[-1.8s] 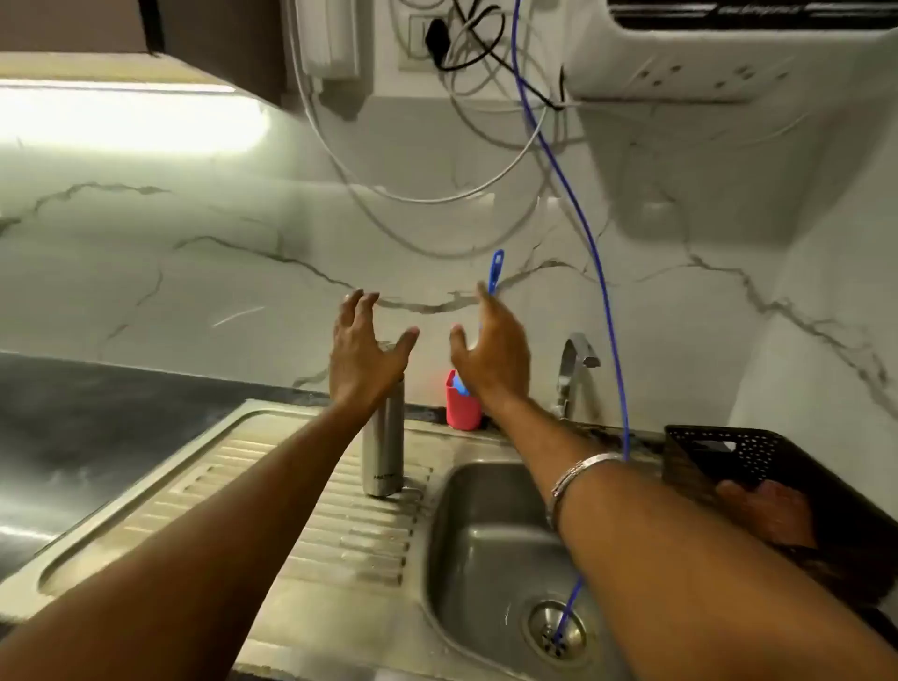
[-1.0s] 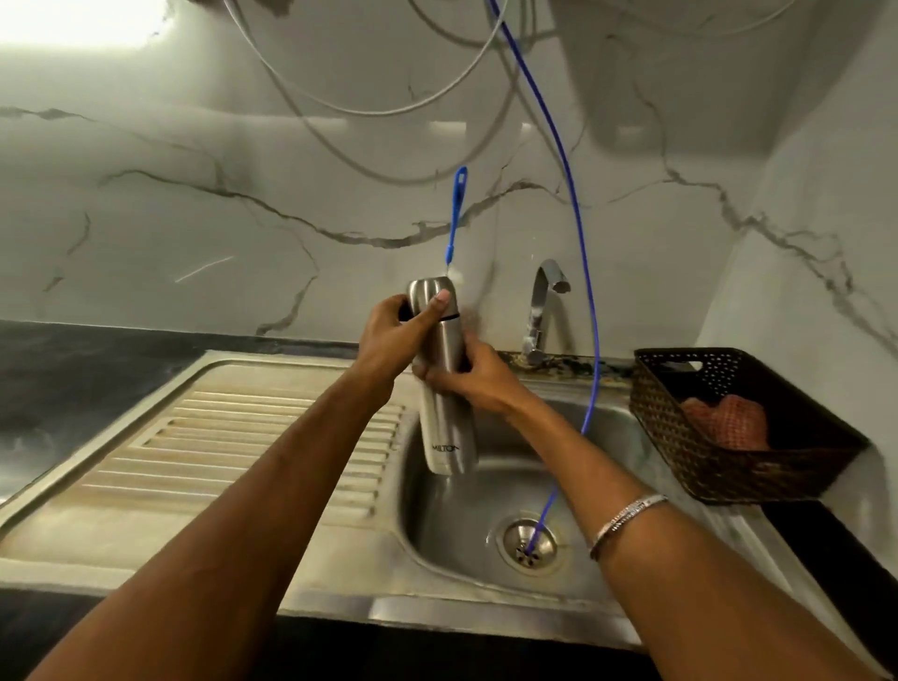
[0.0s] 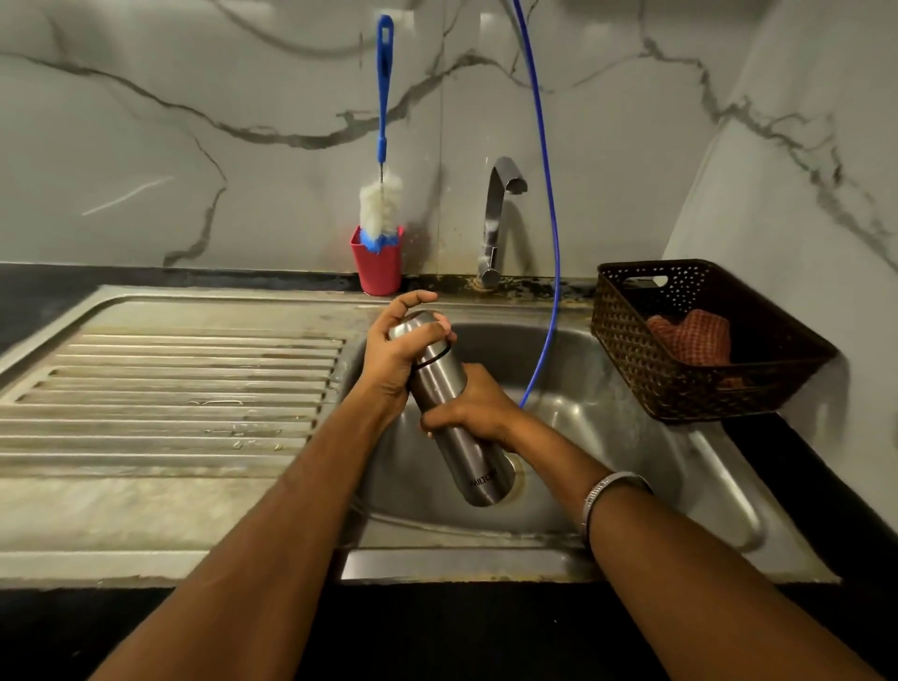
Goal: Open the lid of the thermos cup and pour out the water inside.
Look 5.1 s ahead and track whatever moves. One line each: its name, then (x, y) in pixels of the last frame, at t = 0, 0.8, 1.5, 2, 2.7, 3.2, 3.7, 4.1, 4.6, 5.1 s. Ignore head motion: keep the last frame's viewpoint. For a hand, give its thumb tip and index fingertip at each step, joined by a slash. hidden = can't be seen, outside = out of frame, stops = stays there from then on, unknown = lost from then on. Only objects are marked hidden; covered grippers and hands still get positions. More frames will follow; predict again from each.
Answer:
steel thermos body: (462, 428) (473, 415) (487, 414) (486, 418) (487, 423) (481, 424) (484, 423) (480, 429) (476, 409) (505, 416)
steel thermos cup lid: (420, 336) (425, 332) (440, 331) (434, 338) (433, 346) (331, 369) (271, 424) stops
black thermos stopper: hidden hidden hidden hidden hidden (419, 350) (423, 344) (438, 329) (423, 329) (456, 337)
left hand: (449, 330)/(436, 300) (451, 315)/(405, 284) (442, 330)/(407, 285) (447, 325)/(418, 292) (433, 346)/(438, 310) (352, 362)/(340, 333) (287, 433)/(285, 370) (476, 346)/(475, 300) (456, 321)/(447, 321) (449, 357)/(459, 309)
right hand: (423, 428)/(431, 394) (428, 409)/(444, 365) (442, 410)/(454, 365) (440, 415)/(452, 367) (440, 425)/(449, 377) (439, 431)/(453, 393) (438, 427)/(451, 385) (450, 431)/(452, 397) (428, 409)/(441, 370) (470, 420)/(473, 384)

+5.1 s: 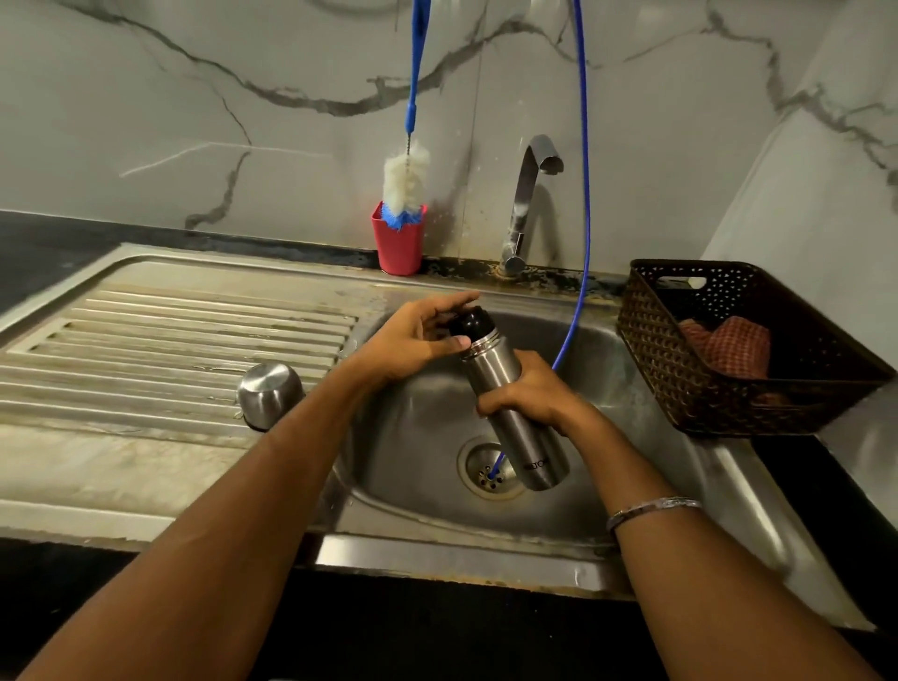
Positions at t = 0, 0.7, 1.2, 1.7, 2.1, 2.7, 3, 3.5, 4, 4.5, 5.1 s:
steel thermos body: (516, 411) (506, 394) (503, 400) (498, 408) (505, 407) (507, 414) (501, 412) (499, 412) (523, 410) (523, 419) (526, 421)
black thermos stopper: (471, 323) (453, 321) (447, 322) (447, 332) (449, 333) (451, 335) (424, 321) (312, 340) stops
left hand: (462, 344)/(478, 295) (453, 333)/(464, 299) (479, 318)/(457, 311) (470, 299)/(450, 284) (469, 316)/(455, 285) (453, 350)/(466, 317) (436, 314)/(435, 291) (324, 351)/(322, 323) (368, 362)/(375, 353) (381, 361)/(383, 350) (381, 361)/(385, 352)
right hand: (479, 412)/(485, 374) (464, 402)/(470, 352) (462, 406)/(467, 360) (459, 411)/(464, 364) (465, 414)/(470, 367) (467, 421)/(470, 373) (464, 426)/(468, 376) (466, 428)/(471, 379) (490, 430)/(497, 377) (498, 442)/(507, 398) (498, 447)/(512, 403)

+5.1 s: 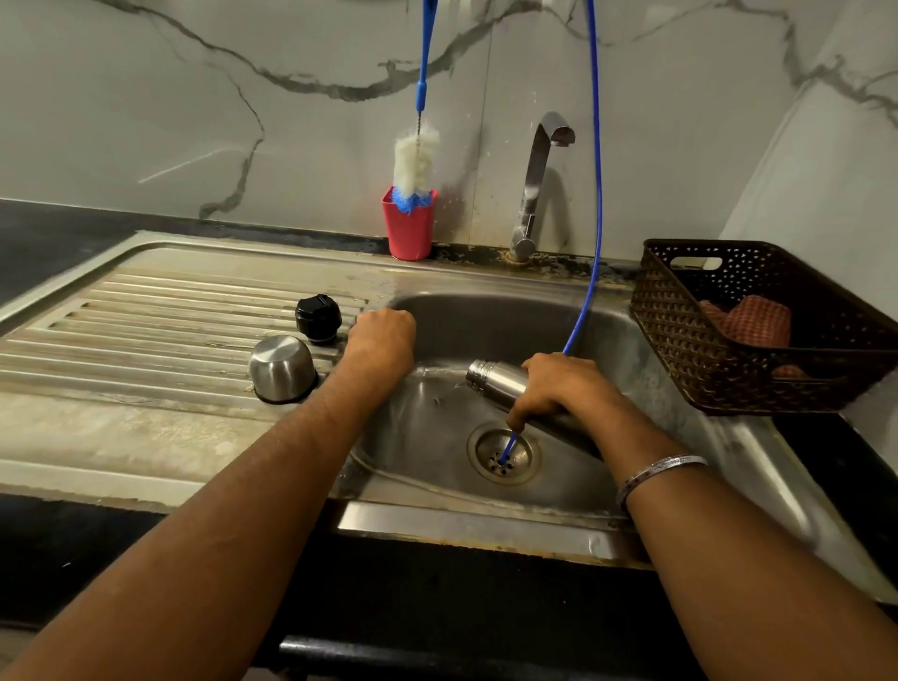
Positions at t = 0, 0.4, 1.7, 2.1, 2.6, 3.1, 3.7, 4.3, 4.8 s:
steel thermos body: (537, 402) (542, 399) (537, 328) (516, 320) (497, 319) (537, 318) (543, 311) (544, 324) (546, 324)
left hand: (392, 340)/(395, 332) (392, 339)/(395, 335) (394, 349)/(393, 334) (394, 344)/(393, 332) (420, 374)/(397, 338) (448, 375)/(399, 345) (450, 373)/(400, 353) (436, 383)/(406, 347) (428, 385)/(406, 342)
right hand: (509, 426)/(523, 385) (507, 425)/(519, 385) (512, 349)/(488, 310) (489, 345)/(466, 315) (476, 342)/(463, 331) (498, 357)/(496, 324) (507, 358)/(505, 325) (510, 363)/(509, 329) (515, 371)/(511, 343)

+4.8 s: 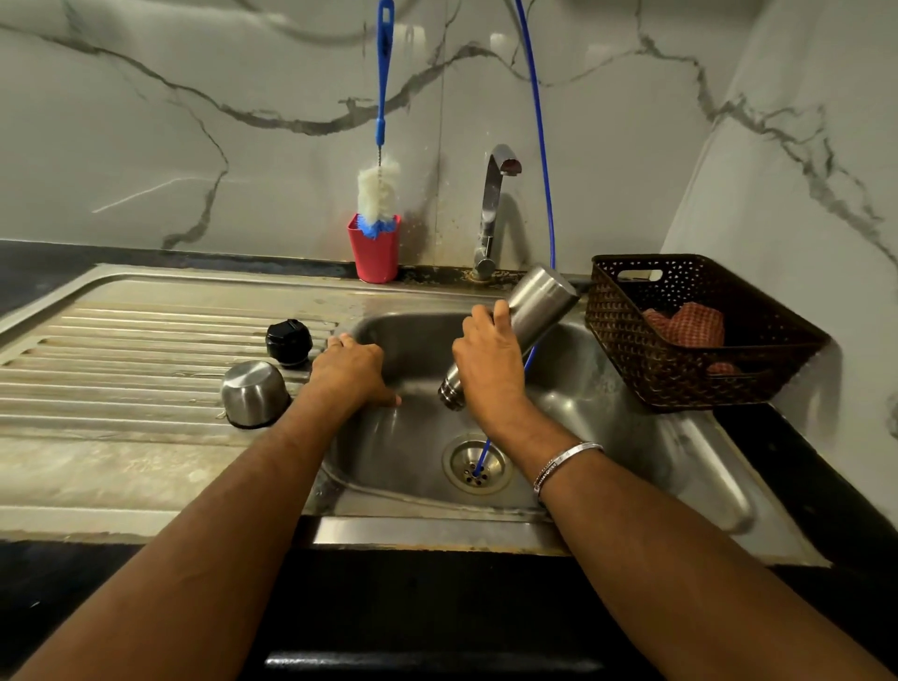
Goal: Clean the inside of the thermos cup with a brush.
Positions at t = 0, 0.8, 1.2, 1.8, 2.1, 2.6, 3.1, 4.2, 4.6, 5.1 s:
steel thermos body: (508, 337) (410, 351) (396, 342) (395, 347) (398, 352) (405, 362) (407, 368) (409, 392) stops
blue and white bottle brush: (380, 135) (380, 135) (375, 127) (378, 115) (376, 138) (386, 136) (391, 59) (488, 127) (494, 133) (469, 141)
left hand: (399, 402)/(377, 361) (425, 310)/(403, 296) (408, 301)/(385, 289) (413, 305)/(388, 292) (421, 315)/(398, 298) (434, 326)/(412, 310) (438, 336)/(417, 317) (439, 365)/(431, 336) (436, 376)/(430, 337) (439, 380)/(437, 338)
right hand: (483, 383)/(477, 357) (410, 189)/(419, 136) (369, 108)/(361, 113) (355, 92)/(372, 102) (356, 121)/(369, 126) (380, 117)/(376, 122) (391, 18)/(386, 26) (497, 75)/(490, 93) (506, 71)/(501, 90) (479, 86)/(475, 101)

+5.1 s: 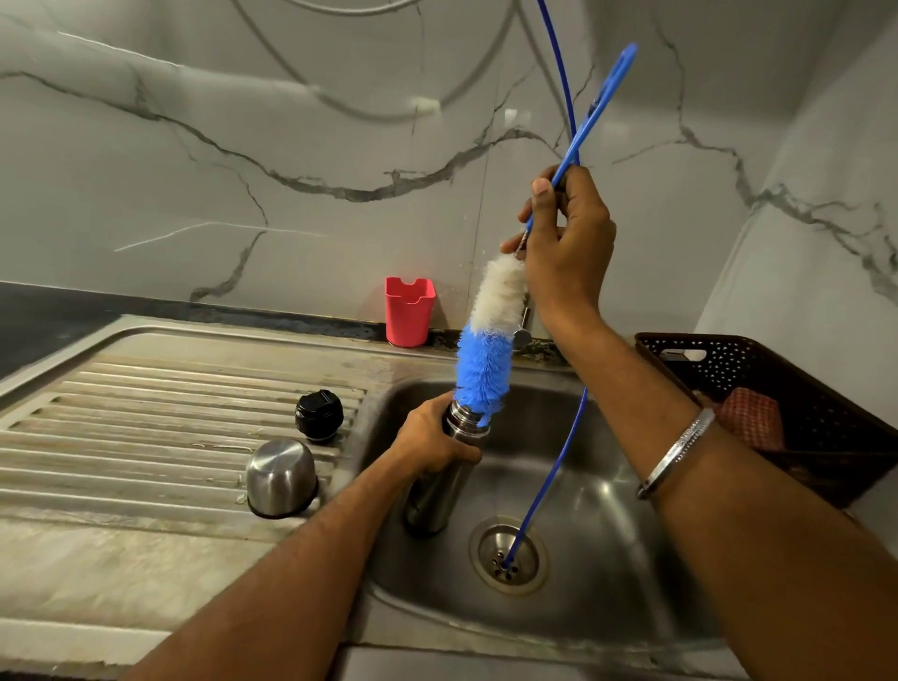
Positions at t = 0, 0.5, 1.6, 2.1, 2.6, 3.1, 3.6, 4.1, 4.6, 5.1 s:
steel thermos body: (443, 473) (441, 468) (458, 478) (471, 473) (455, 470) (456, 471) (454, 463) stops
blue and white bottle brush: (532, 225) (546, 260) (525, 427) (546, 483) (504, 481) (498, 483) (501, 481) (511, 484) (520, 466) (534, 481)
left hand: (474, 460)/(473, 413) (469, 451)/(463, 415) (504, 482)/(497, 429) (473, 512)/(498, 462) (462, 499)/(478, 459) (455, 515)/(491, 464) (462, 503)/(487, 456) (463, 506)/(487, 460) (457, 494)/(482, 446) (454, 503)/(482, 455)
right hand: (548, 175)/(540, 187) (562, 219)/(552, 228) (550, 420)/(549, 414) (555, 480)/(578, 485) (524, 469)/(518, 471) (529, 509)/(508, 487) (542, 490)/(564, 496) (546, 478)/(565, 509) (578, 502)/(598, 508) (566, 458)/(590, 495)

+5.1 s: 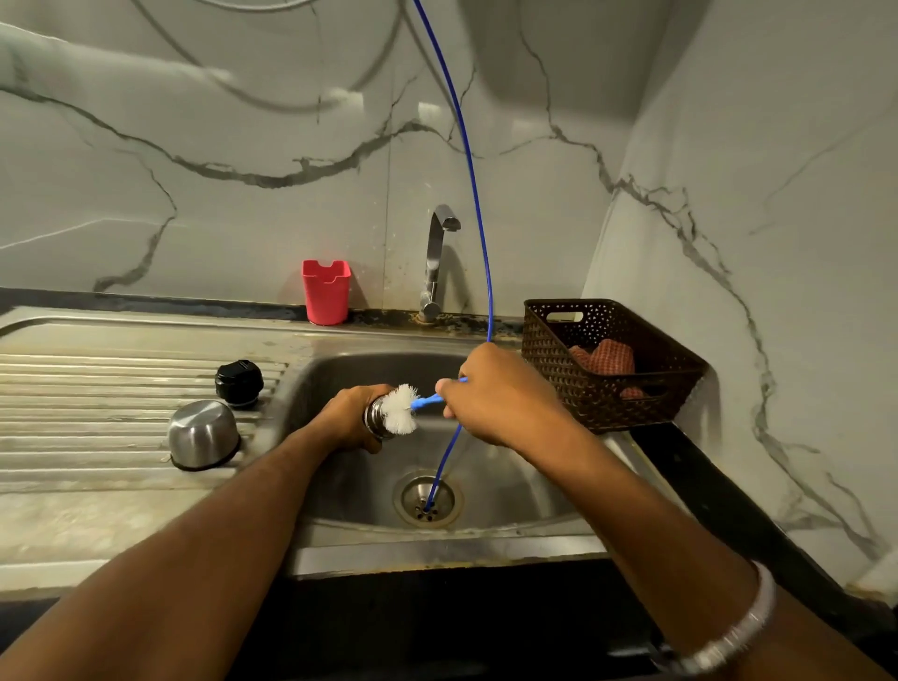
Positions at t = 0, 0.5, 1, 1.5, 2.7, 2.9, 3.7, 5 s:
steel thermos body: (369, 418) (363, 417) (367, 423) (360, 417) (363, 410) (366, 410) (382, 434) (382, 428)
blue and white bottle brush: (420, 403) (404, 407) (399, 424) (404, 407) (400, 380) (387, 395) (416, 438) (431, 427)
right hand: (445, 384)/(461, 408) (448, 401)/(442, 405) (411, 416)/(431, 425) (448, 410)/(428, 432) (430, 356)/(441, 366) (404, 361)/(406, 362) (434, 439)/(431, 449) (458, 437)/(467, 445)

